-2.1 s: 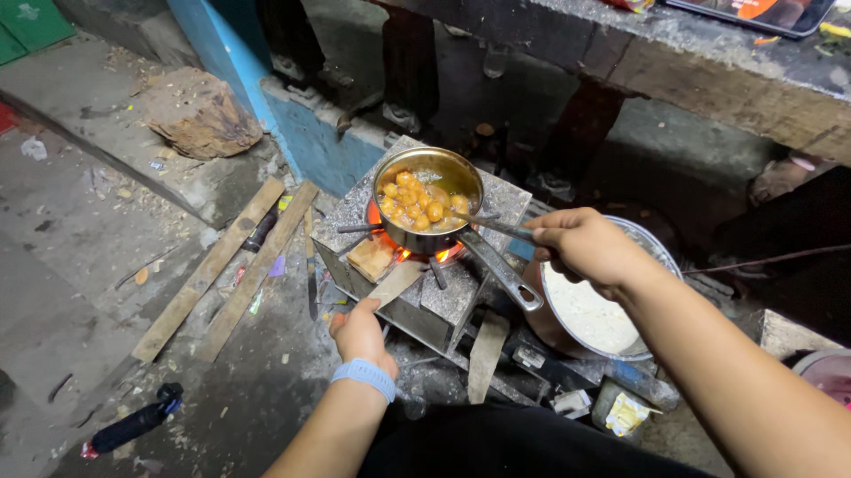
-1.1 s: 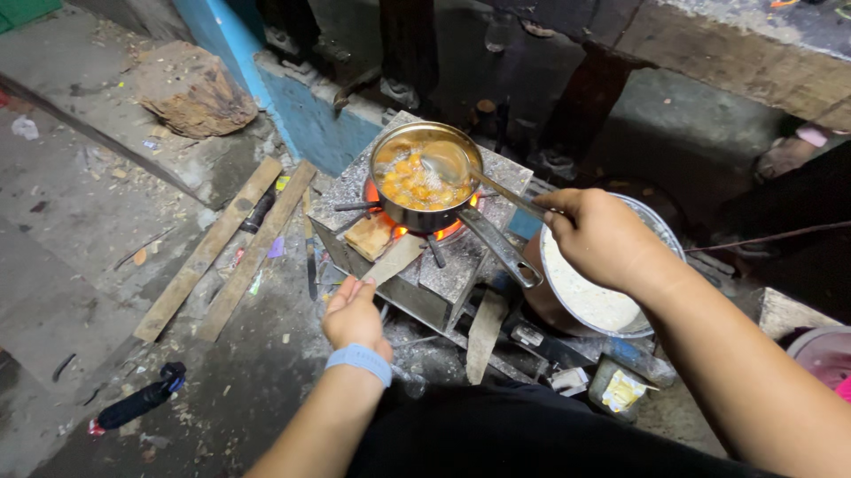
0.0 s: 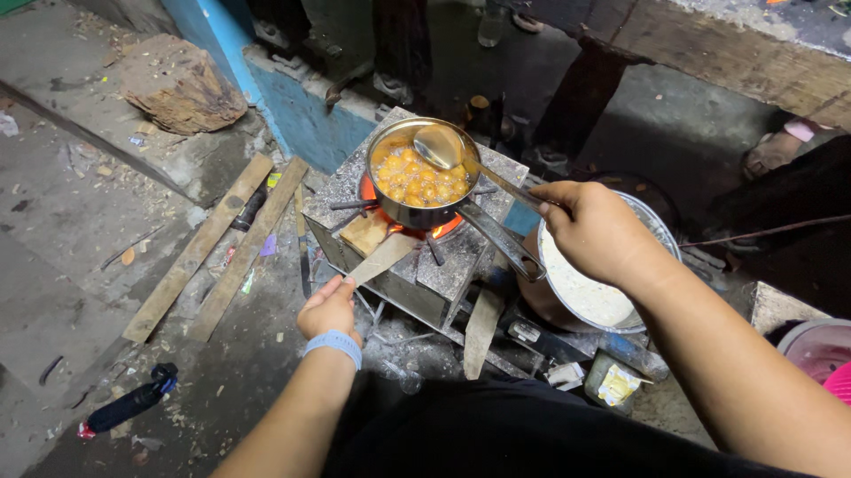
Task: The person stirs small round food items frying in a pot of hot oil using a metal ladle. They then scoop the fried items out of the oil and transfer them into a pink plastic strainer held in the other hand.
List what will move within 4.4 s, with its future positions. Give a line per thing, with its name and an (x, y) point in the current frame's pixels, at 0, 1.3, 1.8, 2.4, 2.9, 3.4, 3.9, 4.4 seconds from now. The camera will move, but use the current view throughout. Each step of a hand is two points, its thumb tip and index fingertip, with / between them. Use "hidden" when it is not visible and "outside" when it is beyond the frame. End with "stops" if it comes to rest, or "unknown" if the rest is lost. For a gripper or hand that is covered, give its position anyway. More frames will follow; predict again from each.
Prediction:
metal ladle: (487, 173) (475, 191) (481, 179) (497, 166) (478, 193) (478, 184) (497, 169) (462, 167)
flat tapered wooden stick: (380, 260) (390, 270) (390, 270) (390, 270) (391, 270) (390, 266) (394, 268) (405, 253)
short firewood block: (364, 232) (364, 232) (376, 225) (384, 227) stops
left hand: (351, 282)/(342, 277) (358, 279)/(343, 268) (388, 247)/(378, 234) (365, 266)/(356, 256) (374, 305)/(364, 293) (367, 294)/(365, 286) (365, 289)/(349, 275) (401, 259)/(411, 266)
right hand: (545, 210)/(536, 196) (537, 211)/(520, 205) (555, 208)/(538, 200) (542, 196)/(528, 181) (534, 206)/(516, 205) (560, 213)/(539, 196) (566, 199)/(544, 185) (524, 198)/(501, 184)

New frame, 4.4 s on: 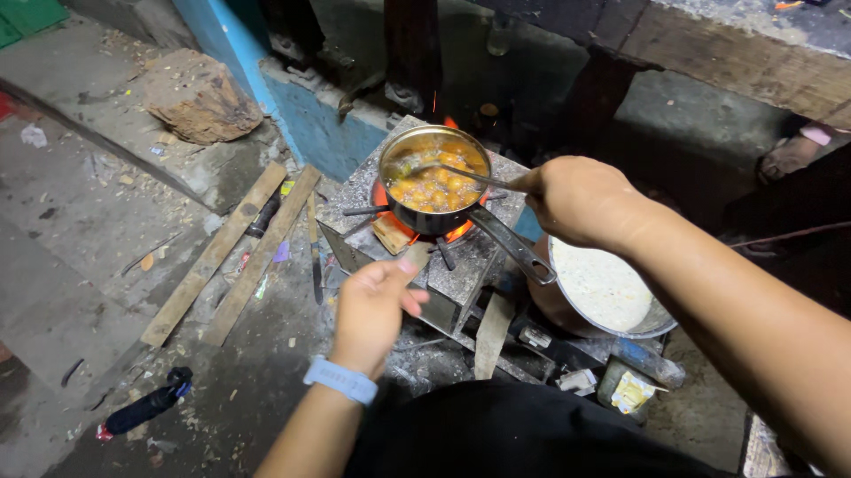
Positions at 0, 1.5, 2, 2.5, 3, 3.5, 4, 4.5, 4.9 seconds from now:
metal ladle: (471, 175) (500, 177) (485, 203) (488, 194) (492, 201) (508, 172) (479, 203) (479, 215) (495, 187)
left hand: (409, 266)/(419, 273) (424, 298)/(401, 274) (419, 298)/(398, 280) (420, 294)/(402, 276) (428, 300)/(424, 284) (431, 290)/(437, 305) (407, 291)/(405, 329) (416, 316)/(417, 307) (424, 324)/(419, 307)
right hand: (532, 206)/(509, 192) (542, 203)/(534, 189) (554, 215)/(536, 217) (573, 227)/(556, 218) (553, 232)/(536, 215) (560, 216)/(547, 198) (544, 241)/(532, 224) (544, 244)/(532, 226) (551, 258)/(547, 238)

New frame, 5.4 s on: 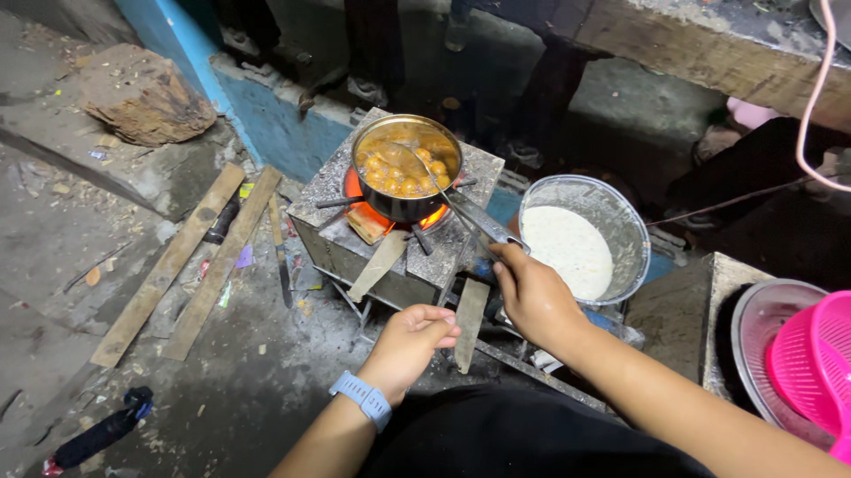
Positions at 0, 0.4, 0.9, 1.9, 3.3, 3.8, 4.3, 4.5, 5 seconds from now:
metal ladle: (449, 202) (446, 196) (530, 172) hidden (468, 174) (477, 167) (458, 196) stops
pink plastic strainer: (814, 364) (814, 364) (814, 364) outside (244, 231) (265, 212) (279, 215) (283, 207) (282, 201)
left hand: (447, 320)/(453, 317) (476, 322)/(480, 322) (712, 448)/(705, 436) (680, 451)/(674, 450) (309, 298)/(318, 306) (336, 292)/(328, 290) (349, 302)/(334, 298) stops
right hand: (497, 266)/(494, 250) (503, 243)/(489, 251) (593, 239)/(577, 237) (762, 97)/(756, 111) (549, 186)/(528, 189) (539, 186)/(522, 176) (521, 204)/(505, 208) (531, 205)/(509, 208) (529, 207)/(505, 210)

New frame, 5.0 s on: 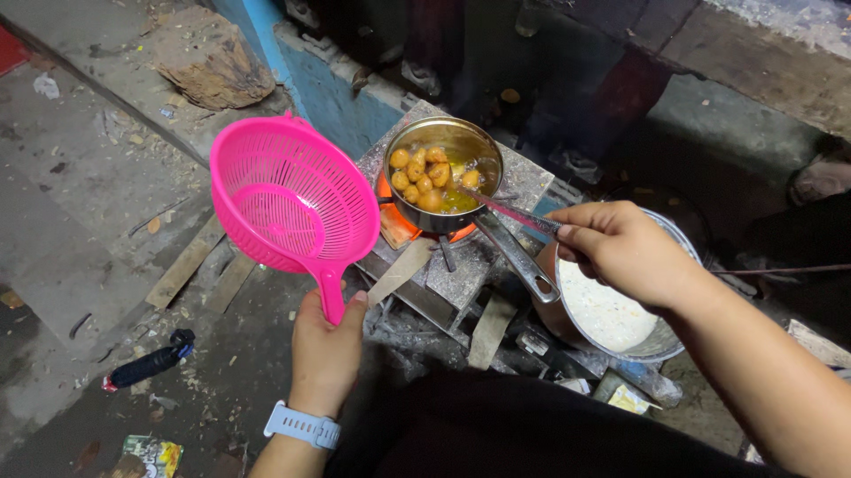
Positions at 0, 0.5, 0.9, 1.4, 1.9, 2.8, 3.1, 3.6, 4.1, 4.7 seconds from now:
metal ladle: (489, 202) (485, 215) (479, 217) stops
pink plastic strainer: (295, 198) (300, 200) (299, 204) (301, 200) (301, 205) (249, 202) (242, 200) (238, 212) (239, 215) (253, 217)
left hand: (361, 295)/(344, 289) (362, 298)/(346, 301) (361, 302)/(349, 305) (363, 304)/(344, 301) (364, 305)/(346, 301) (345, 304)/(313, 298) (340, 303)/(312, 300) (328, 287)/(333, 319) (334, 293)/(336, 318) (350, 304)/(343, 325)
right hand: (560, 232)/(535, 230) (558, 255)/(537, 252) (549, 260)/(529, 255) (548, 257)/(526, 250) (543, 261)/(524, 254) (536, 266)/(517, 258) (538, 268)/(518, 257) (535, 268)/(519, 253) stops

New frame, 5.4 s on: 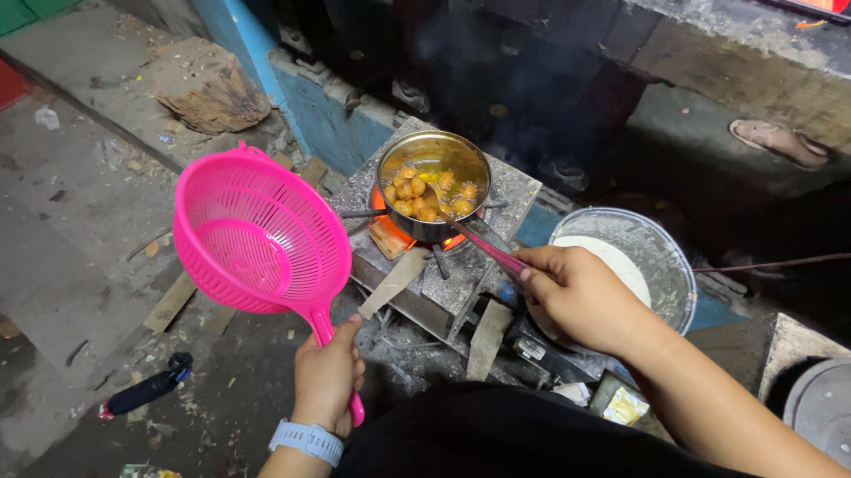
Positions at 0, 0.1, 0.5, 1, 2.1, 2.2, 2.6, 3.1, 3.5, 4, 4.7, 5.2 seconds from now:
metal ladle: (465, 232) (465, 231) (463, 230) (460, 230) (463, 236) (463, 236) (465, 236) (464, 234) (468, 231) (490, 193) (480, 213) (465, 229)
pink plastic strainer: (262, 235) (263, 236) (269, 233) (276, 234) (309, 231) (312, 237) (347, 262) (336, 260) (346, 261) (339, 259) (322, 254) (317, 255)
scoop of fried golden balls: (410, 195) (409, 195) (408, 195) (407, 196) (407, 200) (408, 200) (408, 198) (406, 197) (390, 200) (350, 272) (333, 267) (326, 269)
scoop of fried golden balls: hidden hidden hidden hidden hidden hidden hidden hidden hidden (428, 196) (418, 197) (408, 198)
left hand: (357, 320)/(350, 336) (358, 320)/(351, 336) (361, 318)/(355, 334) (364, 321)/(360, 337) (379, 326)/(369, 345) (381, 327)/(370, 347) (399, 330)/(392, 347) (400, 327)/(390, 345) (405, 324)/(396, 342) (395, 325)/(387, 340) (384, 318)/(379, 334) (382, 321)/(371, 341)
right hand: (519, 274)/(503, 264) (519, 275)/(503, 266) (516, 275)/(502, 267) (517, 274)/(502, 266) (523, 278)/(503, 270) (526, 278)/(503, 268) (524, 275)/(496, 270) (525, 275)/(501, 269) (546, 281)/(518, 271) (558, 236)/(546, 223) (537, 220)/(521, 220) (532, 258)/(512, 251)

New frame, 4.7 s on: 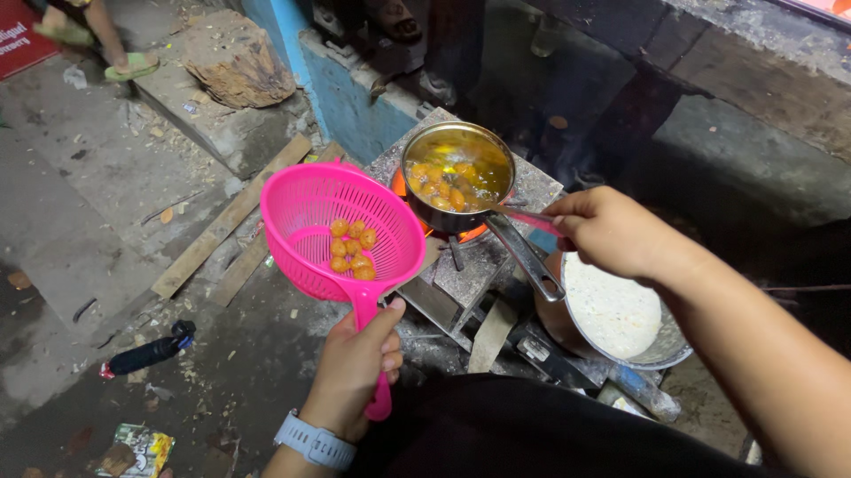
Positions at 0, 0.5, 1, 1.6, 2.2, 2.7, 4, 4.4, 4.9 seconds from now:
metal ladle: (503, 210) (486, 224) (477, 227) stops
pink plastic strainer: (343, 235) (337, 236) (338, 236) (339, 236) (338, 234) (341, 234) (339, 233) (325, 232) (322, 235)
scoop of fried golden balls: (352, 248) (345, 250) (345, 249) (346, 249) (346, 246) (346, 248) (347, 245) (329, 244) (325, 247)
right hand: (560, 223)/(543, 221) (552, 260)/(531, 251) (542, 279)/(522, 269) (533, 282)/(521, 263) (532, 291)/(518, 273) (523, 295)/(512, 275) stops

